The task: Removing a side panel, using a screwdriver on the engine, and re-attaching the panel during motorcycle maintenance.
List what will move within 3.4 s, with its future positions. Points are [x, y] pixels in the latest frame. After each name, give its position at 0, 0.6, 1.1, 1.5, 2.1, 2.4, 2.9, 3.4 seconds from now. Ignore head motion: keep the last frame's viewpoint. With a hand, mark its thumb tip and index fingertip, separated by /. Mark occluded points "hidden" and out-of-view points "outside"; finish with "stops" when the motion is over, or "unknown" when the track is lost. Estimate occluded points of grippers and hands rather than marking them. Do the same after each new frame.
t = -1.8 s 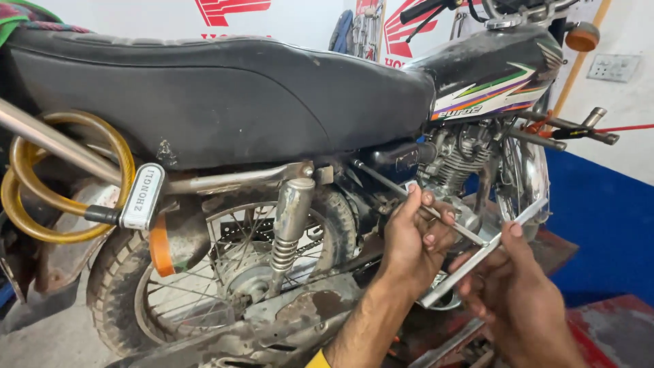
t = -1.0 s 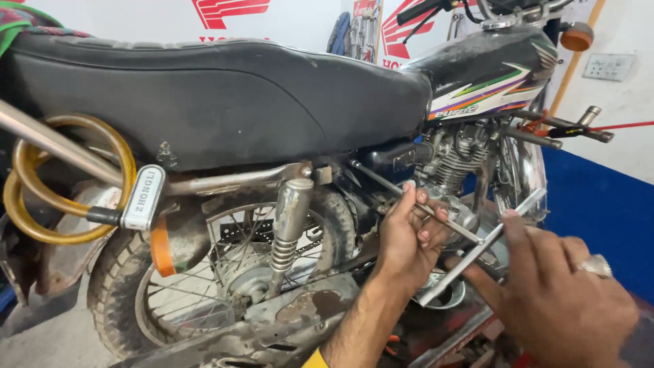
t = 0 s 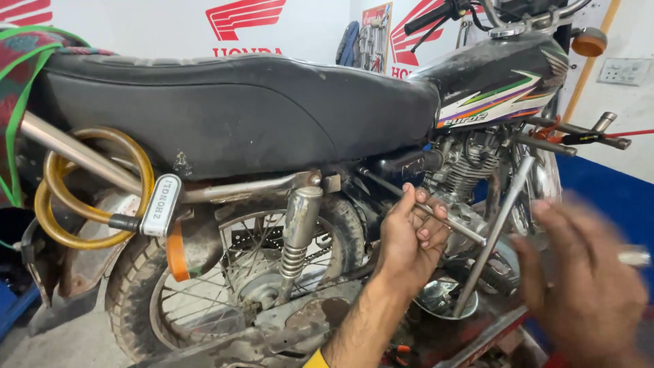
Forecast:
steel T-handle socket wrench: [451, 223] [458, 221] [455, 221] [459, 223] [456, 225] [475, 223] outside [565, 327]
left hand: [412, 184]/[424, 200] [413, 181]/[425, 196] [410, 177]/[422, 192] [408, 179]/[420, 195] [410, 179]/[420, 197] [447, 188]/[466, 209] [540, 366]/outside [532, 313]/[540, 318]
right hand: [505, 243]/[508, 218] [505, 239]/[471, 256] [485, 239]/[455, 283] [522, 248]/[489, 223] [474, 263]/[504, 214] [499, 261]/[512, 231] outside [603, 338]/[577, 342]

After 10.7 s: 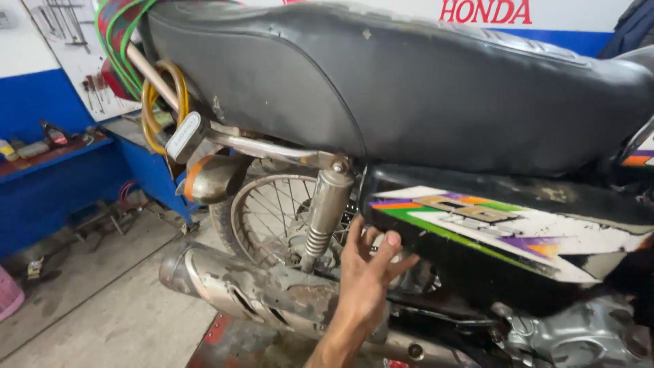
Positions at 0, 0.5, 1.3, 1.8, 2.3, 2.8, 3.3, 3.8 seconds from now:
black CG 125 side panel: [501, 240] [498, 233] [491, 224] [501, 229] [499, 222] [497, 225] [504, 221] [499, 231]
left hand: [394, 230]/[367, 211] [393, 224]/[370, 206] [415, 216]/[372, 188] [440, 226]/[378, 193] [441, 225]/[386, 203] [434, 229]/[387, 203] [369, 178]/[388, 167] [374, 177]/[392, 168]

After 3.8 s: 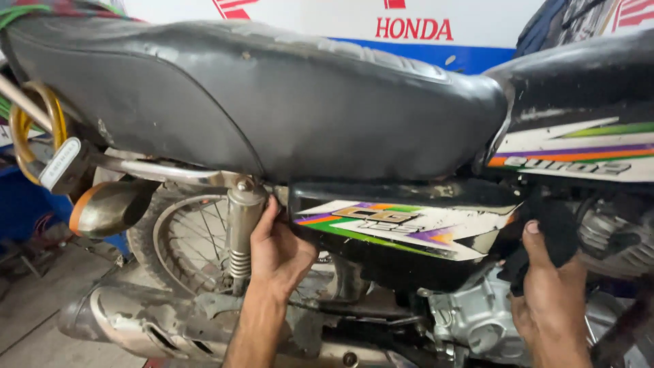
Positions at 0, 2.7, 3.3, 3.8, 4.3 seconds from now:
black CG 125 side panel: [409, 230] [398, 222] stops
black cloth rag: [549, 237] hidden hidden outside outside
kick-start lever with rubber grip: hidden [400, 364] [400, 364] [566, 359] [538, 316]
right hand: [534, 217]/[537, 211] outside outside outside outside

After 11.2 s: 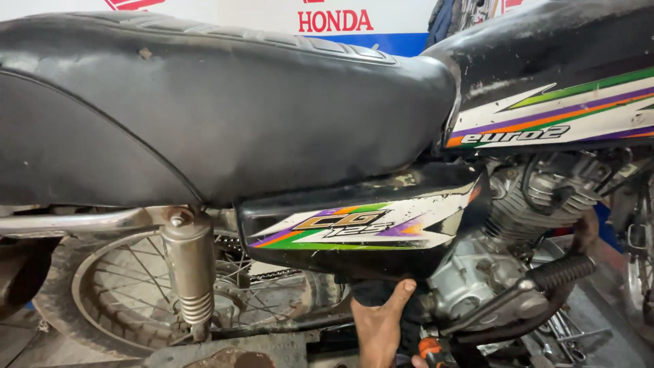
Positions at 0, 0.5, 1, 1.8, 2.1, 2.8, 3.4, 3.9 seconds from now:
black cloth rag: [393, 305] [390, 304] [367, 332] [440, 266] [444, 262] [451, 268] [413, 352] [415, 344]
orange and black screwdriver: hidden hidden [440, 338] [434, 350] [437, 351] [443, 355] [438, 354] [441, 347]
left hand: [411, 279]/[401, 270] [406, 279]/[391, 271] [374, 308]/[367, 305] [417, 262]/[463, 241] [409, 256]/[471, 237] [403, 264]/[478, 240] [411, 303]/[411, 299] [402, 299]/[396, 286]

